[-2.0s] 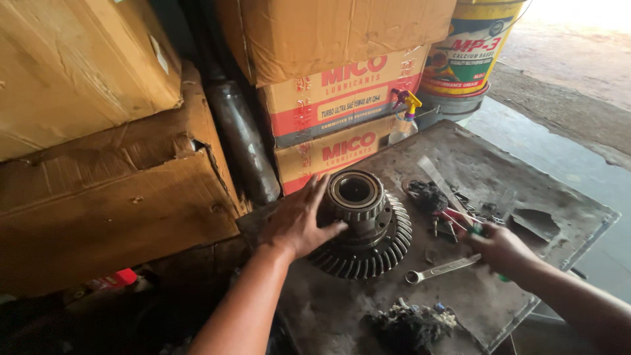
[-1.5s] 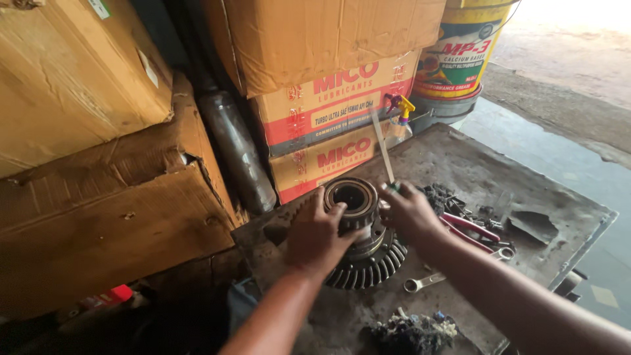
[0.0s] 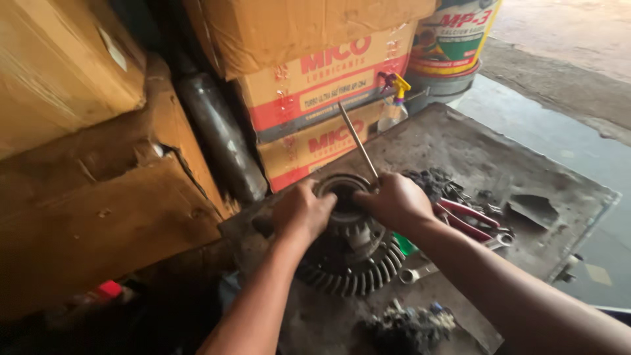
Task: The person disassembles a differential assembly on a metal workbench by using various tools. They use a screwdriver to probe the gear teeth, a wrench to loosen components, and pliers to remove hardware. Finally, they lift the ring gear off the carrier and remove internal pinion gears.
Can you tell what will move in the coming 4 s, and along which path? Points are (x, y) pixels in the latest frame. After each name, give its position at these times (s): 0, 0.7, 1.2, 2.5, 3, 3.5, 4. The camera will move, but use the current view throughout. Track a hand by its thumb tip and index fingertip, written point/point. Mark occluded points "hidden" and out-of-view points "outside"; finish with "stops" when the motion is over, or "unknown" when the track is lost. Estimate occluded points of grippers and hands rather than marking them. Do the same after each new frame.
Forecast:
green-handled screwdriver: (376, 177) (386, 184) (388, 191) (394, 169) (369, 175) (443, 222) (424, 267)
large toothed ring gear: (348, 250) (350, 245) (349, 240) (360, 236) (355, 252) (352, 241) (356, 242)
differential case half with roller bearing: (346, 208) (348, 203) (345, 205) (365, 201) (349, 211) stops
left hand: (332, 188)/(317, 177) (334, 190)/(318, 184) (294, 204)/(284, 218) (309, 208)/(289, 229) (340, 193)/(313, 176) (300, 203)/(288, 212) (302, 200)/(292, 211)
right hand: (354, 194)/(376, 189) (357, 189)/(377, 185) (355, 188)/(373, 185) (375, 175)/(374, 181) (353, 184)/(362, 183) (424, 192)/(430, 197) (399, 195)/(409, 215)

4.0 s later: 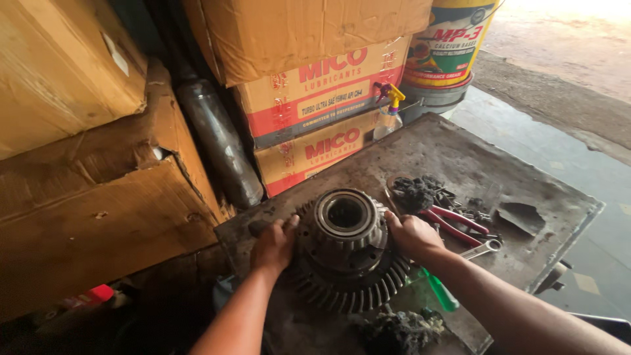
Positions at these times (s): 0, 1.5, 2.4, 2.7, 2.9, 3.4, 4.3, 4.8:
large toothed ring gear: (347, 256) (337, 253) (338, 241) (344, 250) (348, 259) (344, 263) (348, 221) (370, 187)
differential case half with roller bearing: (346, 227) (337, 232) (337, 218) (344, 225) stops
left hand: (294, 215)/(284, 226) (284, 218)/(275, 233) (270, 186)/(269, 190) (266, 154)/(227, 150) (293, 203)/(256, 206) (290, 232)/(279, 244) (277, 188)/(271, 194) (321, 159)/(290, 155)
right hand: (388, 210)/(399, 229) (383, 209)/(389, 229) (395, 188)/(413, 180) (424, 158)/(422, 126) (387, 198)/(403, 182) (391, 224)/(398, 244) (402, 172)/(405, 193) (417, 160)/(417, 164)

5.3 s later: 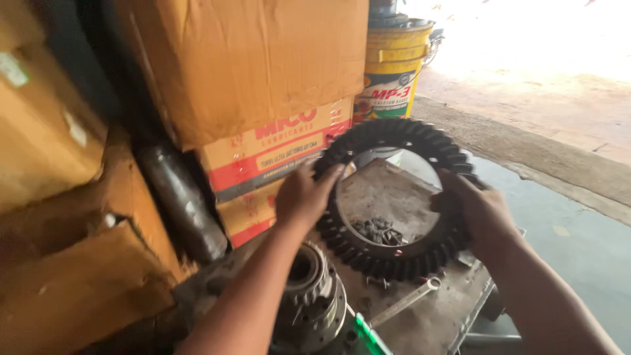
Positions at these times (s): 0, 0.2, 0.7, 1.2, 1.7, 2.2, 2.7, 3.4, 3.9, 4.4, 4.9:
large toothed ring gear: (394, 198) (426, 179) (440, 181) (417, 197) (404, 206) (409, 212) stops
differential case half with roller bearing: (305, 281) (305, 281) (305, 281) (305, 281) (292, 286) (292, 276) (298, 274) (296, 274) (293, 277) (292, 282) (298, 287)
left hand: (338, 168)/(322, 166) (357, 140)/(340, 145) (243, 224)/(227, 209) (235, 257)/(222, 235) (270, 255)/(255, 255) (258, 245)/(270, 246) (263, 234)/(276, 240) (263, 237)/(276, 255) (260, 237)/(272, 247) (257, 247)/(274, 263) (266, 253)/(274, 257)
right hand: (446, 175)/(439, 184) (465, 162)/(465, 166) (459, 159)/(465, 164) (450, 196)/(459, 211) (401, 209)/(413, 213) (324, 228)/(311, 232) (334, 223)/(309, 233) (331, 224)/(313, 236) (325, 221)/(304, 239) (324, 225)/(310, 245) (325, 238)/(310, 252)

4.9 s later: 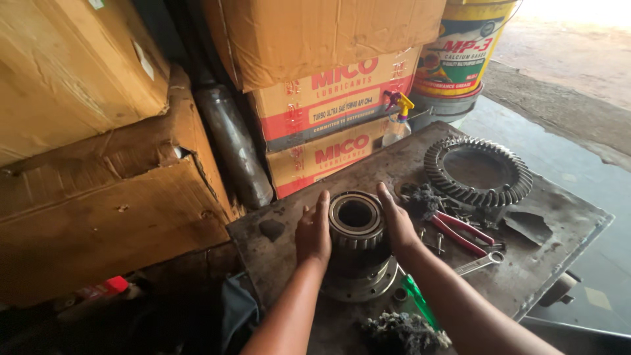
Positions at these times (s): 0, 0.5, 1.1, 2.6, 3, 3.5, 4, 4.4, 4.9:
green-handled screwdriver: (411, 287) (411, 287) (411, 287) (435, 311) (397, 265) (410, 288) (507, 270) (507, 296) (480, 286)
differential case half with roller bearing: (356, 227) (354, 222) (360, 215) (363, 213) (364, 201) (357, 201) (359, 203) (356, 202) (352, 206)
left hand: (323, 193)/(327, 201) (311, 196)/(329, 203) (373, 239)/(357, 203) (370, 219)/(354, 195) (382, 209)/(358, 196) (374, 201)/(350, 186) (376, 218)/(355, 198) (373, 216)/(355, 197) (370, 221)/(352, 204)
right hand: (384, 185)/(363, 200) (392, 204)/(386, 208) (423, 266)/(426, 265) (434, 326)/(446, 301) (381, 267)/(397, 259) (393, 286)/(401, 272) (524, 280)/(516, 263) (521, 310)/(503, 287) (487, 296)/(478, 280)

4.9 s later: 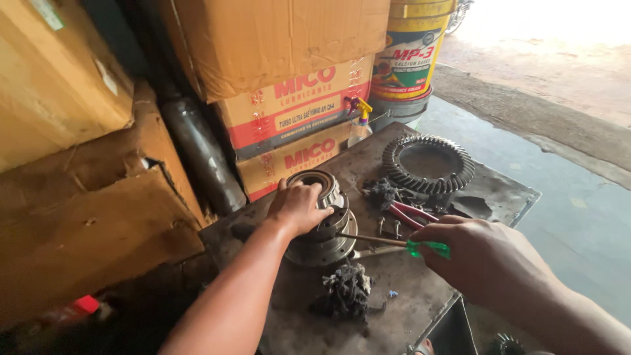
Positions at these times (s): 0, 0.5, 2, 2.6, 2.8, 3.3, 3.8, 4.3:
green-handled screwdriver: (410, 246) (422, 238) (433, 229) (384, 219) stops
differential case half with roller bearing: (315, 197) (312, 194) (300, 201) (299, 207) (300, 216) (287, 279) (308, 286) (297, 287)
left hand: (332, 210)/(316, 196) (331, 200)/(313, 192) (288, 177)/(285, 198) (268, 194)/(279, 196) (267, 208)/(279, 205) (245, 281)/(263, 266) (269, 274)/(276, 265) (274, 266)/(287, 274)
right hand: (419, 255)/(414, 245) (439, 248)/(436, 241) (443, 232)/(443, 221) (357, 196)/(345, 208) (343, 193)/(328, 210) (327, 265)/(323, 218) (328, 239)/(318, 211) (321, 229)/(323, 222)

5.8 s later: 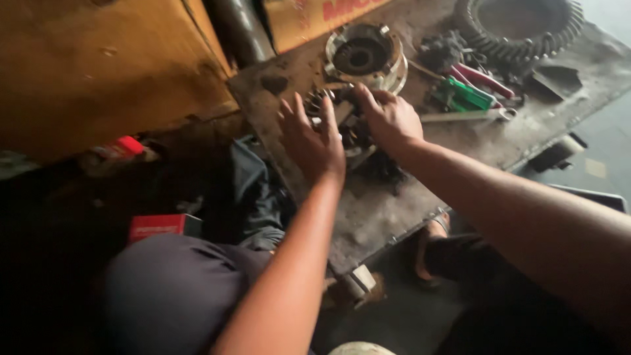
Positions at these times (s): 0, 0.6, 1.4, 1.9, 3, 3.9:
differential case half with roller bearing: (340, 128) (346, 119) (346, 119) (344, 115) (329, 93) (322, 81)
flanged differential case half: (364, 57) (361, 43) (364, 49) (362, 36) stops
left hand: (329, 102)/(297, 96) (348, 66)/(324, 75) (327, 90)/(306, 92) (329, 110)/(309, 112) (308, 80)/(300, 63) (308, 82)/(311, 66)
right hand: (362, 90)/(366, 101) (366, 89)/(382, 43) (366, 84)/(380, 74) (354, 96)/(369, 124) (337, 75)/(341, 62) (336, 77)/(336, 67)

